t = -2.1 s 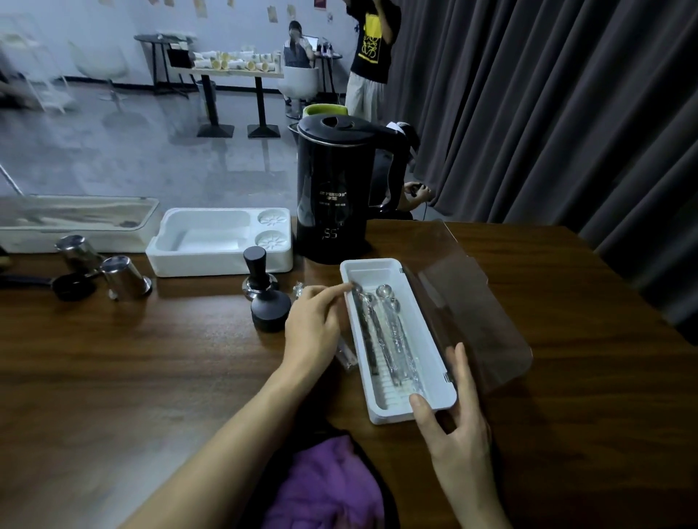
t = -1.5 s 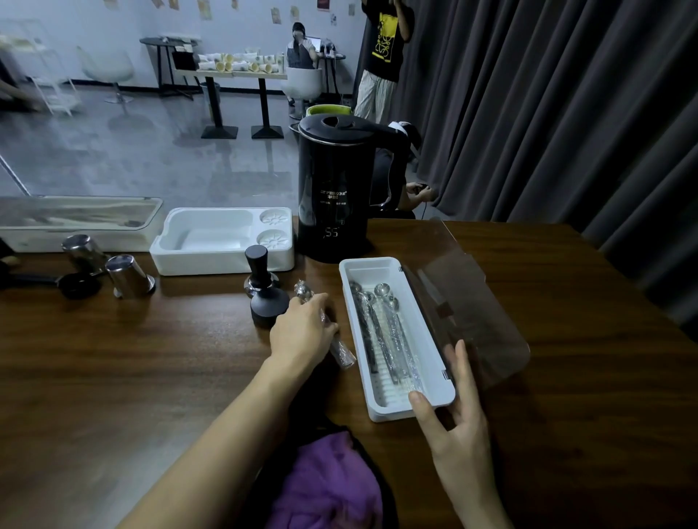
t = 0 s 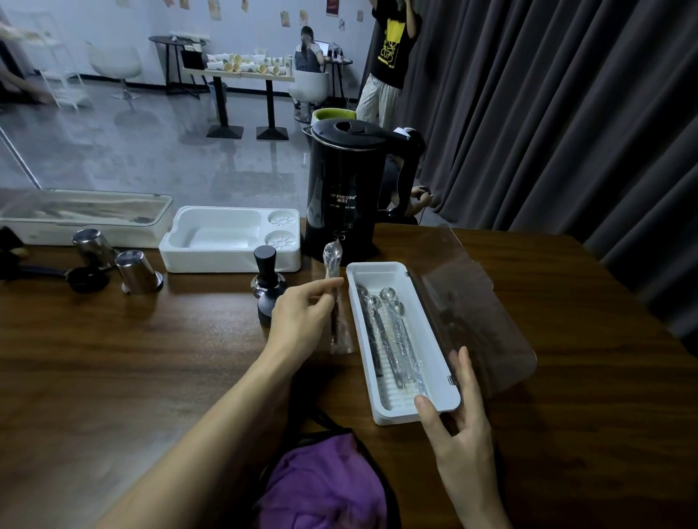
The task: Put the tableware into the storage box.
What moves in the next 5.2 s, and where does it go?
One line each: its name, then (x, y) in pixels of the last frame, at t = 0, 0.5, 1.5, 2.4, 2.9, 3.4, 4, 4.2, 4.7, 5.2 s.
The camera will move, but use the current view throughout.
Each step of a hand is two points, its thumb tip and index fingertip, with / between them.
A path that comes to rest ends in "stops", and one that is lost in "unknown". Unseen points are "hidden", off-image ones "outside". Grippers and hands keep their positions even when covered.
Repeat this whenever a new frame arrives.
plastic-wrapped metal spoon: (336, 297) (405, 326) (409, 345) (411, 352) (411, 353) hidden hidden hidden hidden hidden
white storage box with clear hinged lid: (400, 340) (402, 341) (404, 340) (404, 342) (402, 342) (396, 341) (409, 340) (419, 336) (446, 299) (461, 244)
left hand: (330, 293)/(344, 278) (399, 319)/(401, 285) (416, 342)/(405, 311) (407, 335)/(386, 311) (406, 328)/(393, 292) (378, 341)/(368, 294) (370, 299)/(363, 268) (373, 326)/(357, 287) (396, 293)/(374, 254) (438, 247)/(405, 224)
right hand: (416, 403)/(464, 347) (417, 400)/(465, 346) (416, 402)/(464, 348) (416, 398)/(466, 346) (415, 399)/(466, 345) (482, 358)/(486, 315) (425, 398)/(415, 387) (459, 393)/(460, 367) (499, 324)/(526, 306) (494, 254)/(520, 238)

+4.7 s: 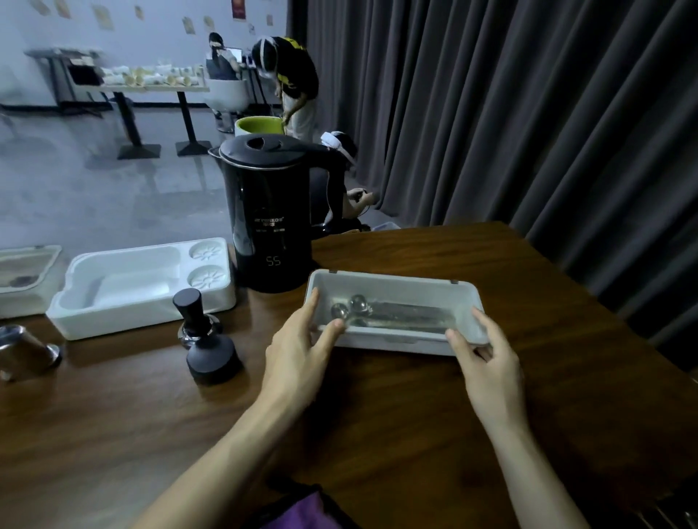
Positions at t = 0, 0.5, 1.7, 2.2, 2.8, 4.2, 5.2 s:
white storage box with clear hinged lid: (395, 313) (400, 250) (394, 245) stops
white tamping tray with round recesses: (144, 286) (144, 286) (144, 286) (144, 286) (152, 283) (87, 374) (64, 457)
left hand: (341, 319)/(312, 280) (379, 258)/(343, 238) (333, 300)/(305, 266) (130, 370)/(118, 332) (89, 307)/(60, 281) outside outside
right hand: (450, 331)/(472, 306) (434, 255)/(455, 234) (422, 240)/(442, 222) (210, 351)/(226, 311) (207, 283)/(219, 266) (126, 417)/(165, 357) (190, 397)/(217, 357)

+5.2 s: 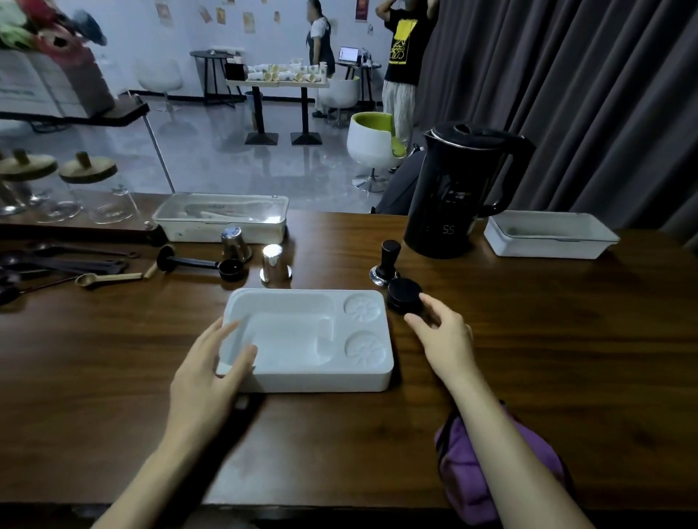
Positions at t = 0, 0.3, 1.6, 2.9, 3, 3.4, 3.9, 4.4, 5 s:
white tamping tray with round recesses: (306, 339) (303, 340) (294, 331) (296, 329) (296, 330) (294, 328) (295, 328) (302, 326) (311, 318)
round black coffee distributor: (405, 296) (406, 294) (344, 287) (329, 266) stops
steel coffee tamper with black handle: (387, 263) (387, 263) (387, 263) (385, 284) (373, 297) (330, 313) (334, 284) stops
left hand: (253, 350)/(242, 323) (254, 349)/(243, 332) (237, 337)/(228, 336) (238, 334)/(233, 324) (237, 334)/(232, 323) (235, 335)/(232, 324) (237, 337)/(231, 325) (247, 332)/(232, 303) (253, 329)/(240, 297)
right hand: (408, 313)/(421, 291) (396, 298)/(422, 275) (337, 301)/(364, 273) (395, 288)/(396, 270) (384, 304)/(386, 281) (346, 324)/(350, 299) (349, 350)/(363, 312) (354, 358)/(371, 317) (334, 355)/(339, 314)

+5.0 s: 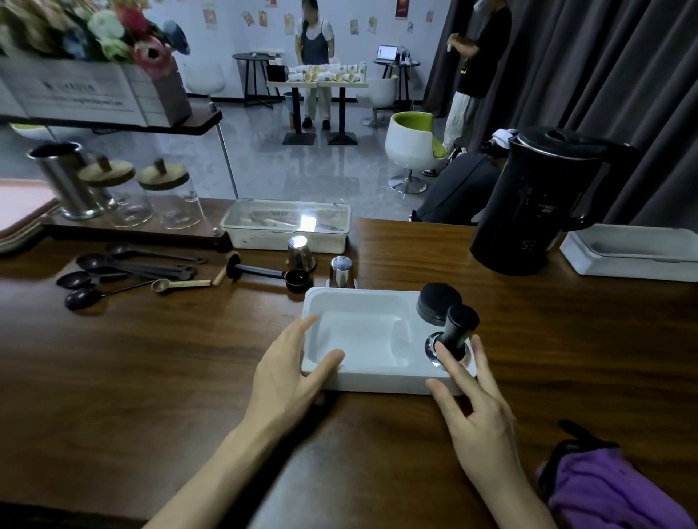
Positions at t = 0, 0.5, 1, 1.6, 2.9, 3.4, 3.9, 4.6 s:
white tamping tray with round recesses: (387, 339) (406, 340) stops
small stainless steel cup: (341, 273) (341, 273) (344, 268) (393, 312) stops
small stainless steel cup: (300, 253) (300, 253) (300, 253) (300, 253) (303, 252) (320, 251) (393, 337) (401, 343)
left hand: (336, 352)/(316, 314) (325, 287)/(318, 265) (350, 263)/(345, 246) (399, 314)/(398, 289) (306, 252)/(301, 233) (315, 251)/(313, 230) (390, 341)/(393, 326) (393, 340)/(395, 316)
right hand: (425, 387)/(433, 343) (452, 391)/(458, 348) (453, 378)/(458, 338) stops

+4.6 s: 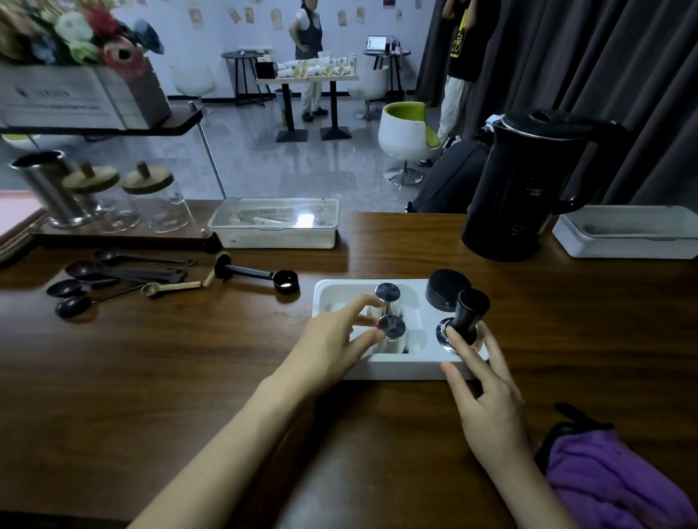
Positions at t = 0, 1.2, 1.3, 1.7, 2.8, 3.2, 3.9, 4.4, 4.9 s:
white tamping tray with round recesses: (398, 328) (402, 331) (402, 331) (400, 330) (399, 331) (396, 331) (394, 329) (390, 327) (401, 302)
round black coffee distributor: (447, 289) (447, 289) (447, 289) (447, 289) (447, 289) (447, 289) (447, 289) (447, 289) (463, 264)
steel coffee tamper with black handle: (465, 320) (465, 320) (465, 320) (465, 320) (465, 320) (465, 320) (465, 320) (465, 320) (477, 296)
small stainless steel cup: (386, 300) (386, 300) (386, 300) (386, 300) (386, 300) (386, 300) (386, 300) (386, 300) (403, 271)
small stainless steel cup: (390, 335) (390, 334) (390, 334) (390, 334) (390, 334) (390, 334) (390, 334) (390, 334) (403, 305)
black coffee scoop with flat tamper end: (255, 274) (270, 284) (274, 280) (276, 281) (375, 307) (377, 315) (375, 319) (373, 321) (387, 290)
left hand: (381, 332)/(382, 308) (281, 284)/(283, 281) (280, 287)/(283, 269) (283, 286)/(274, 271) (365, 314)/(369, 303) (364, 320)/(369, 309) (370, 326)/(361, 307) (356, 341)/(327, 313) (368, 323)/(341, 281)
right hand: (442, 369)/(443, 331) (443, 371)/(447, 332) (443, 372)/(446, 332) (443, 371)/(443, 332) (443, 368)/(444, 330) (442, 367)/(446, 331) (449, 366)/(446, 334) (464, 350)/(478, 310) (463, 324)/(485, 285)

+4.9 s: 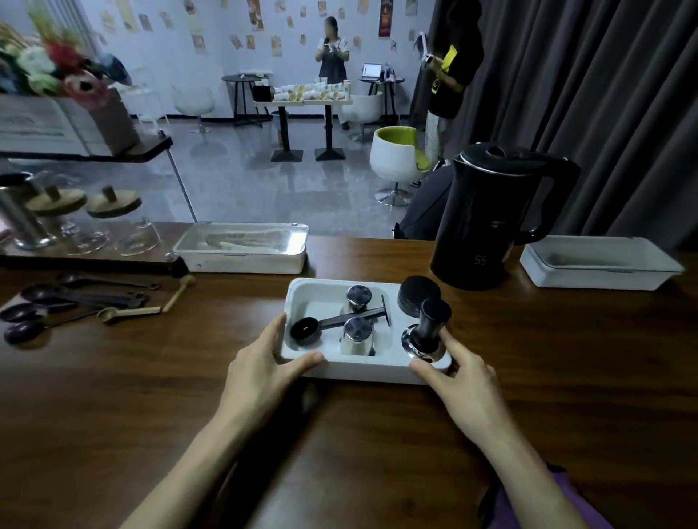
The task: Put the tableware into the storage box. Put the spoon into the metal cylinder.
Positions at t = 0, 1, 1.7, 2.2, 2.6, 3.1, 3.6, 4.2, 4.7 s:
white tamping tray with round recesses: (365, 329) (372, 265) (372, 258) stops
round black coffee distributor: (418, 296) (409, 232) (405, 233) (405, 233) hidden hidden hidden hidden hidden
steel coffee tamper with black handle: (428, 329) (415, 249) (414, 248) (414, 248) (414, 248) hidden hidden hidden hidden
small stainless steel cup: (358, 301) (366, 237) (364, 237) (364, 237) (364, 237) hidden hidden hidden hidden
small stainless steel cup: (357, 336) (366, 257) (365, 255) (365, 255) (365, 255) hidden hidden hidden hidden
black coffee scoop with flat tamper end: (339, 321) (352, 249) stops
tall stainless steel cylinder: (22, 210) (22, 210) (22, 210) (22, 210) (22, 210) (22, 210) (22, 210) outside outside
left hand: (318, 355)/(295, 311) (343, 266)/(313, 241) (313, 306)/(292, 279) (147, 397)/(143, 365) (20, 393)/(20, 359) outside outside outside outside
right hand: (413, 358)/(439, 317) (402, 268)/(432, 245) (408, 288)/(435, 266) (274, 353)/(273, 328) (136, 364)/(143, 339) outside/(7, 287) outside/(13, 210) outside/(2, 203) outside

